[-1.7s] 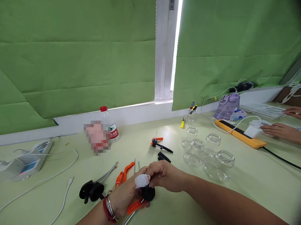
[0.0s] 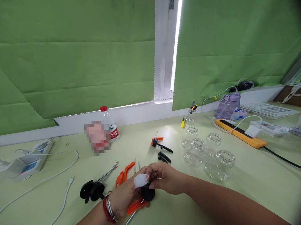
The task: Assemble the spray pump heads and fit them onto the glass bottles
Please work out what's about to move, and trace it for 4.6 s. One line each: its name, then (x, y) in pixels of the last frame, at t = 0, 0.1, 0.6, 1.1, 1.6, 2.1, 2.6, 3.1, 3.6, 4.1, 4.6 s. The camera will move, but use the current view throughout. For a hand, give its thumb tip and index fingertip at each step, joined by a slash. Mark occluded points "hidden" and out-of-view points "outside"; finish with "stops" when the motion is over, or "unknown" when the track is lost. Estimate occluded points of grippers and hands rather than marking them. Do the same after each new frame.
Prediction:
assembled black and orange spray pump head: (147, 194) (147, 194) (147, 194) (147, 194) (147, 194) (147, 194) (148, 194) (147, 194) (147, 194) (145, 185) (140, 156)
left hand: (149, 175)/(156, 176) (150, 175)/(156, 174) (150, 175)/(156, 175) (150, 176)/(157, 175) (150, 175)/(157, 174) (150, 175)/(157, 173) (150, 174)/(158, 172) (149, 175)/(154, 184) (147, 176)/(154, 183) (138, 169)/(149, 164) (159, 202)/(135, 158)
right hand: (149, 191)/(152, 183) (149, 190)/(151, 182) (149, 191)/(151, 182) (150, 192)/(153, 183) (149, 191)/(150, 183) (149, 191)/(150, 183) (150, 191)/(150, 184) (150, 191)/(150, 184) (149, 192)/(149, 184) (149, 181)/(152, 180) (149, 181)/(150, 181)

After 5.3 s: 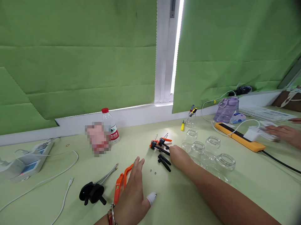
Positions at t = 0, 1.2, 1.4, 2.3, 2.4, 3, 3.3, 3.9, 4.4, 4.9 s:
black pump cap with metal nozzle: (96, 193) (96, 197) (98, 197) (105, 188) (106, 188) (118, 184) (120, 184) (129, 173) (130, 177) (132, 181)
orange trigger lever: (126, 173) (126, 173) (126, 173) (128, 181) (128, 182) (138, 180) (147, 155) (145, 160) (147, 166) (147, 168)
left hand: (148, 193)/(142, 161) (104, 176)/(106, 179) (104, 178)/(109, 177) (119, 169)/(124, 168) (122, 167)/(129, 163) (133, 164)/(136, 170) (133, 164)/(135, 170) (135, 170)/(136, 172) (135, 173)/(139, 167) (137, 177)/(141, 171)
right hand: (175, 155)/(172, 157) (159, 185)/(149, 177) (146, 199)/(130, 186) (144, 206)/(142, 202) (140, 207)/(143, 202) (148, 180)/(142, 179) (154, 158)/(154, 160) (153, 166)/(152, 170) (150, 168)/(144, 164) (151, 166)/(144, 164)

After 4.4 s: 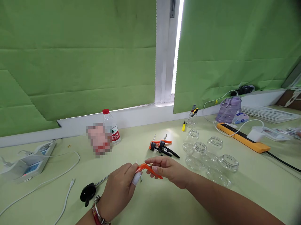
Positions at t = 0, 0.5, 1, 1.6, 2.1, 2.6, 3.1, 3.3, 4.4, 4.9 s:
black pump cap with metal nozzle: (131, 179) (133, 183) (133, 176) (146, 193) (148, 196) (148, 195) (148, 197) (149, 198) (151, 202) (151, 202)
orange trigger lever: (148, 167) (148, 170) (154, 161) (161, 184) (160, 191) (156, 190) (155, 194) (155, 196) (158, 201) (157, 202)
left hand: (136, 175)/(140, 168) (138, 178)/(142, 172) (144, 182)/(141, 163) (156, 213)/(154, 191) (157, 219)/(156, 195) (158, 220)/(155, 196) outside/(156, 196) outside/(158, 195) outside/(163, 191) outside/(163, 195)
right hand: (151, 169)/(145, 165) (152, 167)/(145, 165) (160, 160)/(154, 155) (174, 195)/(171, 198) (168, 197)/(166, 203) (166, 197)/(168, 200) (165, 199)/(166, 200) (164, 200)/(167, 200) (167, 201)/(166, 201) (167, 203)/(165, 201)

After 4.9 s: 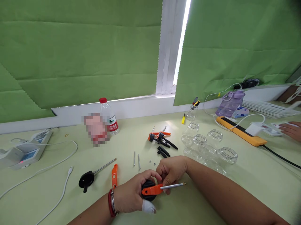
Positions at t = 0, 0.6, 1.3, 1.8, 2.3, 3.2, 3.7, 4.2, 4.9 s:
black pump cap with metal nozzle: (149, 190) (149, 191) (149, 190) (150, 191) (150, 191) (149, 188) (148, 194) (139, 184) (148, 180)
orange trigger lever: (154, 190) (153, 191) (155, 189) (154, 191) (154, 191) (156, 189) (156, 191) (146, 176) (152, 171)
thin metal piston pin: (139, 162) (139, 162) (139, 162) (139, 162) (139, 162) (139, 162) (139, 162) (143, 163) (152, 164)
left hand: (157, 224)/(161, 184) (156, 224)/(161, 181) (158, 223)/(162, 182) (157, 223)/(161, 181) (158, 224)/(162, 182) (157, 203)/(162, 183) (152, 202)/(161, 188) (137, 181)/(149, 171) (149, 173)/(154, 164)
right hand: (164, 191)/(162, 189) (164, 192)/(160, 192) (165, 189)/(162, 187) (164, 190)/(160, 190) (164, 191)/(161, 188) (164, 191)/(162, 186) (150, 163)/(145, 165) (145, 189)/(147, 192) (156, 164)/(152, 165)

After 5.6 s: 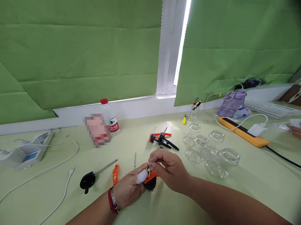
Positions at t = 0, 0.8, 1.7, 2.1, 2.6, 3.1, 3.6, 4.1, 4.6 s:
black pump cap with metal nozzle: (150, 182) (150, 183) (146, 184) (147, 182) (149, 187) (141, 165) (138, 160) (135, 158) (135, 157)
orange trigger lever: (152, 176) (150, 178) (144, 179) (143, 171) (142, 164) (141, 157) (138, 152) (135, 150) (135, 149)
thin metal piston pin: (150, 171) (148, 174) hidden hidden hidden hidden hidden (142, 166) (142, 166)
black plastic pump tube: (164, 155) (164, 155) (164, 155) (164, 155) (164, 155) (165, 155) (163, 154) (154, 164) (152, 162)
left hand: (149, 170)/(156, 172) (149, 170)/(157, 168) (147, 167)/(153, 166) (146, 169)/(154, 167) (151, 184)/(155, 182) (148, 169)/(149, 162) (144, 162)/(144, 156) (140, 157)/(142, 153) (141, 160)/(141, 153)
right hand: (155, 164)/(152, 164) (154, 168)/(150, 171) (148, 183)/(148, 186) (150, 180)/(147, 184) (150, 185)/(151, 190) (162, 147)/(164, 148) (165, 155)/(168, 158) (157, 165)/(158, 166) (156, 164)/(151, 165)

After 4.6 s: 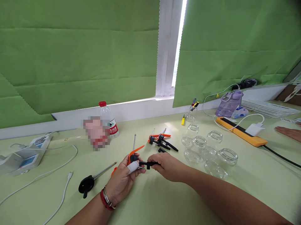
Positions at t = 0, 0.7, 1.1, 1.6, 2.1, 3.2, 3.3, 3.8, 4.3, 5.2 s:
black pump cap with metal nozzle: (134, 160) (132, 162) (132, 162) (132, 163) (134, 164) (134, 167) (134, 167) (135, 165) (139, 161) (140, 160)
orange trigger lever: (134, 152) (134, 151) (134, 151) (134, 151) (135, 152) (134, 156) (133, 156) (132, 161) (137, 157) hidden
thin metal piston pin: (141, 168) hidden hidden (139, 168) (141, 169) (140, 174) (139, 176) (140, 173) (141, 171) hidden
black plastic pump tube: (151, 164) (149, 166) (148, 167) (147, 167) (148, 167) (146, 174) (146, 175) (144, 181) (149, 187) (150, 186)
left hand: (141, 162)/(140, 155) (143, 167)/(138, 157) (142, 166)/(139, 156) (130, 156)/(139, 158) (133, 157)/(141, 159) (130, 165)/(130, 151) (129, 166)/(127, 150) (151, 191)/(132, 153) (152, 197)/(136, 150) (152, 196)/(140, 154)
right hand: (155, 166)/(150, 167) (153, 169)/(144, 167) (152, 169)/(143, 166) (152, 169)/(144, 165) (152, 170)/(145, 167) (150, 178)/(142, 173) (148, 179)/(142, 175) (148, 186)/(143, 178) (150, 182)/(145, 175) (150, 181)/(144, 176)

